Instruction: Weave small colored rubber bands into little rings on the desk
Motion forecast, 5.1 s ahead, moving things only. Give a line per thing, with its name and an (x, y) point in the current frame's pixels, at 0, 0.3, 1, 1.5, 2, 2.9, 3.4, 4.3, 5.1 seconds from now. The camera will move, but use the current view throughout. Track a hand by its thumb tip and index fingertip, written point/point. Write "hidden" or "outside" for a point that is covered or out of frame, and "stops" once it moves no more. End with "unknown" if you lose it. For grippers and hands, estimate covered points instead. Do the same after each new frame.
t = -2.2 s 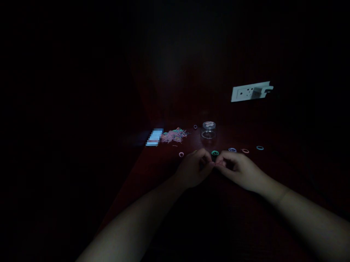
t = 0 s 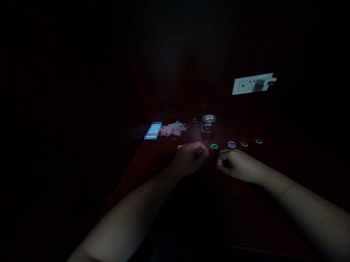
left hand: (207, 154)/(207, 155) (206, 153)/(206, 154) (206, 153)/(206, 154) (203, 152)/(203, 153) (172, 137)/(173, 137) (173, 140)/(173, 141) (179, 136)/(180, 138) (220, 147)/(222, 147) (219, 150)/(221, 145)
right hand: (220, 167)/(220, 170) (224, 167)/(222, 169) (223, 164)/(222, 166) (224, 158)/(224, 161) (227, 156)/(223, 156) (225, 152)/(220, 155) (222, 148)/(219, 150) (225, 145)/(223, 147) (226, 146)/(224, 148)

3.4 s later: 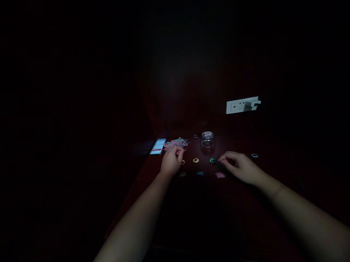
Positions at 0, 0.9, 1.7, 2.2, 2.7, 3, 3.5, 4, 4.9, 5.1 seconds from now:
left hand: (181, 152)/(182, 153) (217, 161)/(220, 161) (218, 163)/(218, 160) (216, 161)/(218, 161) (215, 161)/(217, 162) (216, 160)/(218, 163) (216, 162)/(216, 161) (216, 163)/(217, 164) stops
right hand: (221, 163)/(219, 165) (222, 159)/(221, 161) (223, 160)/(222, 162) (222, 161)/(221, 155) (222, 161)/(220, 161) (223, 160)/(221, 161) (222, 160)/(220, 162) (223, 159)/(222, 161) (223, 161)/(223, 164) (227, 156)/(227, 160)

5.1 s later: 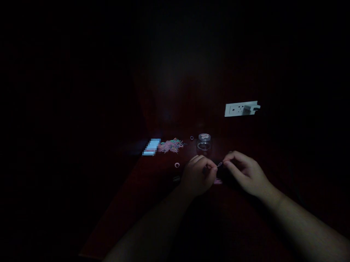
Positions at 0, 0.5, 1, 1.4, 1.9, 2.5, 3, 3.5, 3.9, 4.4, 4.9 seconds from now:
pink paper clip: (220, 164) (217, 165) (217, 165) (218, 164) (218, 164) (230, 155) (228, 171) (217, 180) (218, 180) hidden hidden
left hand: (214, 168)/(215, 170) (213, 168)/(214, 170) (213, 167)/(213, 168) (212, 165)/(213, 168) (212, 165)/(213, 168) (212, 168)/(213, 168) (212, 169)/(213, 169) (208, 175)/(212, 175) (213, 180)/(213, 179) (215, 178)/(214, 174) (163, 156)/(167, 150)
right hand: (226, 161)/(226, 165) (221, 168)/(218, 168) (222, 166)/(219, 167) (222, 165)/(220, 167) (222, 164)/(221, 166) (235, 155)/(235, 157) (231, 170)/(232, 172) (221, 178)/(221, 181) (222, 179)/(221, 181) (223, 167)/(228, 172) (226, 157)/(230, 165)

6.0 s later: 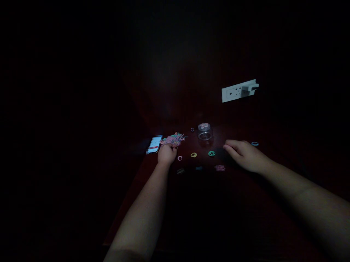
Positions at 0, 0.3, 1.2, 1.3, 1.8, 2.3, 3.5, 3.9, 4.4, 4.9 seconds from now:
left hand: (175, 149)/(176, 147) (177, 150)/(176, 149) (206, 152)/(207, 153) (215, 156)/(214, 157) (212, 156)/(213, 156) (213, 156)/(214, 154) (212, 155)/(212, 157) (213, 156)/(213, 158) (213, 156)/(213, 159) (213, 154)/(214, 156)
right hand: (223, 147)/(231, 155) (223, 147)/(230, 155) (216, 159)/(218, 159) (215, 159)/(220, 161) (216, 158)/(221, 161) (218, 156)/(221, 160) (218, 154)/(220, 159) (218, 155)/(219, 158) (218, 155)/(222, 160) (219, 153)/(222, 159)

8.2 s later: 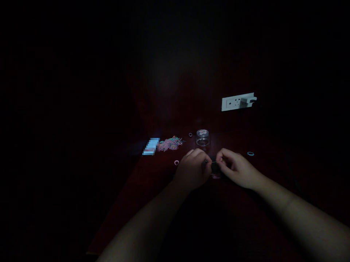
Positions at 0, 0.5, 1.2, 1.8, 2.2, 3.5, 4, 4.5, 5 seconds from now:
left hand: (209, 163)/(210, 164) (209, 163)/(209, 164) (209, 163)/(210, 164) (209, 163)/(209, 164) (209, 163)/(209, 164) (210, 165)/(209, 164) (210, 165)/(210, 165) (210, 165)/(210, 166) (173, 165)/(173, 166)

